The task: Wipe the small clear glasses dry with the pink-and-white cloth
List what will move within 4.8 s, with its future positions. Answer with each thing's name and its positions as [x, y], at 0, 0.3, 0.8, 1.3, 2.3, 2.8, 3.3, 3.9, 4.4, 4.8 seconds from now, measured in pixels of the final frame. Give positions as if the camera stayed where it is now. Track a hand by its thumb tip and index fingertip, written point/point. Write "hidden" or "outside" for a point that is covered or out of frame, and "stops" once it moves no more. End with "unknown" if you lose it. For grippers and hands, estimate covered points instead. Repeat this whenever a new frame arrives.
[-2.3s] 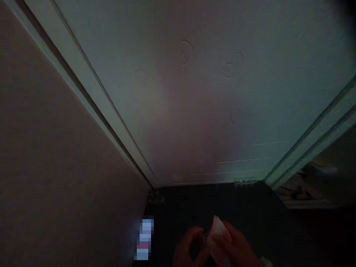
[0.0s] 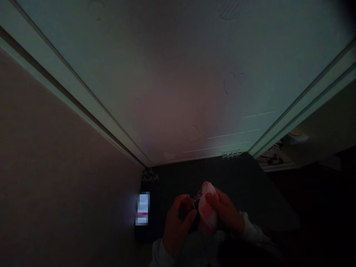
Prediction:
left hand: [193, 209]/[189, 198] [193, 208]/[191, 207] [190, 207]/[188, 199] [192, 206]/[193, 208] [194, 209]/[190, 202] [189, 202]/[192, 218] [181, 196]/[192, 227] [191, 205]/[190, 208] [186, 201]/[190, 222] [184, 197]/[192, 225]
right hand: [206, 193]/[200, 194] [199, 203]/[199, 199] [201, 201]/[199, 200] [200, 204]/[201, 202] [204, 200]/[200, 201] [202, 203]/[201, 205] [200, 207]/[198, 208] [201, 205]/[199, 203] [204, 205]/[197, 202] [200, 207]/[199, 208]

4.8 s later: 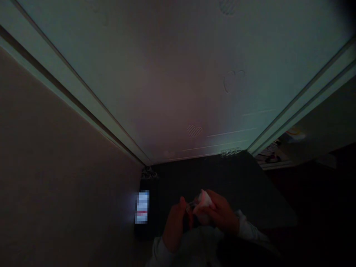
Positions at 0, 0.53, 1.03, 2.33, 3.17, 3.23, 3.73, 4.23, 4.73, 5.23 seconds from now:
left hand: [183, 196]/[191, 222] [191, 205]/[188, 200] [184, 199]/[190, 214] [192, 207]/[188, 196] [194, 209]/[194, 214] [194, 208]/[194, 215] [186, 201]/[193, 220] [185, 199]/[194, 221] [195, 206]/[195, 220] [196, 208]/[195, 219]
right hand: [199, 205]/[198, 206] [203, 200]/[196, 197] [200, 205]/[197, 206] [204, 195]/[200, 198] [199, 206]/[199, 204] [199, 206]/[199, 204] [199, 204]/[198, 206] [201, 205]/[197, 205] [202, 208]/[200, 204] [201, 208]/[198, 203]

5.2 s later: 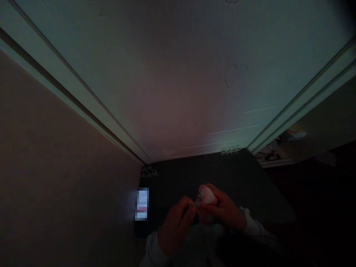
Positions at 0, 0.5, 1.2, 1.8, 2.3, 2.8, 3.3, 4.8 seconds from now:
small clear stemmed glass: [198, 200] [196, 199] [194, 198] [193, 200] [194, 199] [191, 201] [192, 198] [191, 197]
left hand: [195, 205]/[194, 217] [185, 198]/[193, 215] [191, 209]/[188, 197] [182, 194]/[191, 217] [193, 209]/[188, 196] [180, 195]/[188, 217] [191, 208]/[185, 198] [186, 199]/[182, 192]
right hand: [201, 206]/[197, 200] [199, 205]/[198, 205] [199, 200]/[200, 200] [198, 205]/[196, 206] [200, 200]/[198, 197] [195, 206]/[195, 208] [198, 201]/[196, 198] [197, 200]/[197, 198]

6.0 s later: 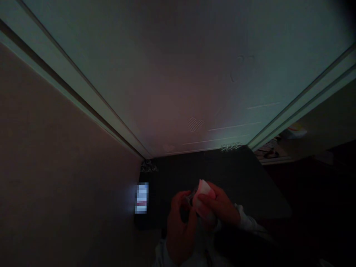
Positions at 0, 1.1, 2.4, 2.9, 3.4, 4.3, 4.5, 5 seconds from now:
pink-and-white cloth: [204, 199] [207, 198] [211, 196] [206, 197] [205, 196] [203, 196] [202, 192] [201, 196]
left hand: [191, 206]/[187, 193] [193, 202]/[191, 188] [183, 195]/[189, 196] [190, 205]/[192, 201] [188, 199]/[190, 198] [182, 201]/[181, 199] [186, 202]/[184, 201] [190, 207]/[191, 204]
right hand: [198, 197]/[198, 193] [200, 192]/[200, 190] [213, 199]/[203, 189] [216, 202]/[198, 186] unknown

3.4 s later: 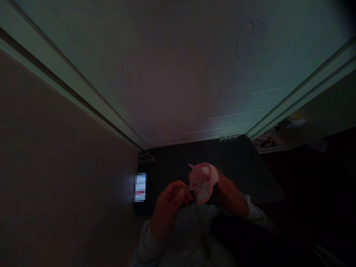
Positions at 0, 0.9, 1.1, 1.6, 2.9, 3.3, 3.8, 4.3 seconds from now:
left hand: [184, 189]/[187, 187] [178, 192]/[178, 189] [182, 193]/[181, 190] [187, 197]/[188, 194] [187, 190]/[189, 200] [178, 181]/[188, 194] [188, 192]/[187, 182] [189, 193]/[187, 186]

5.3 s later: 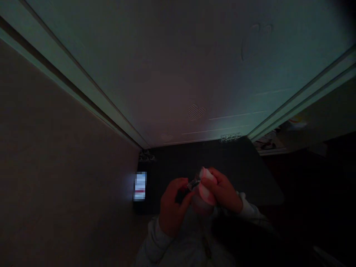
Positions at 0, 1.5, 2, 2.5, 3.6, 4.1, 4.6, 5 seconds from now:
small clear stemmed glass: [194, 182] [192, 189] [197, 186] [195, 183] [200, 192] [201, 194] [200, 191] [197, 192]
pink-and-white cloth: [205, 190] [203, 189] [206, 189] [204, 180] [207, 186] [210, 195] [209, 194] [201, 187]
left hand: [191, 192]/[188, 182] [181, 180]/[193, 205] [198, 196]/[194, 189] [193, 191]/[192, 189] [203, 200]/[204, 196] [195, 197]/[195, 196] [190, 193]/[192, 196] [187, 194]/[189, 196]
right hand: [200, 179]/[201, 181] [196, 188]/[200, 189] [206, 174]/[203, 183] [213, 171]/[199, 165] [204, 169]/[199, 179] [204, 183]/[198, 183] [213, 180]/[199, 181] [207, 188]/[192, 178]

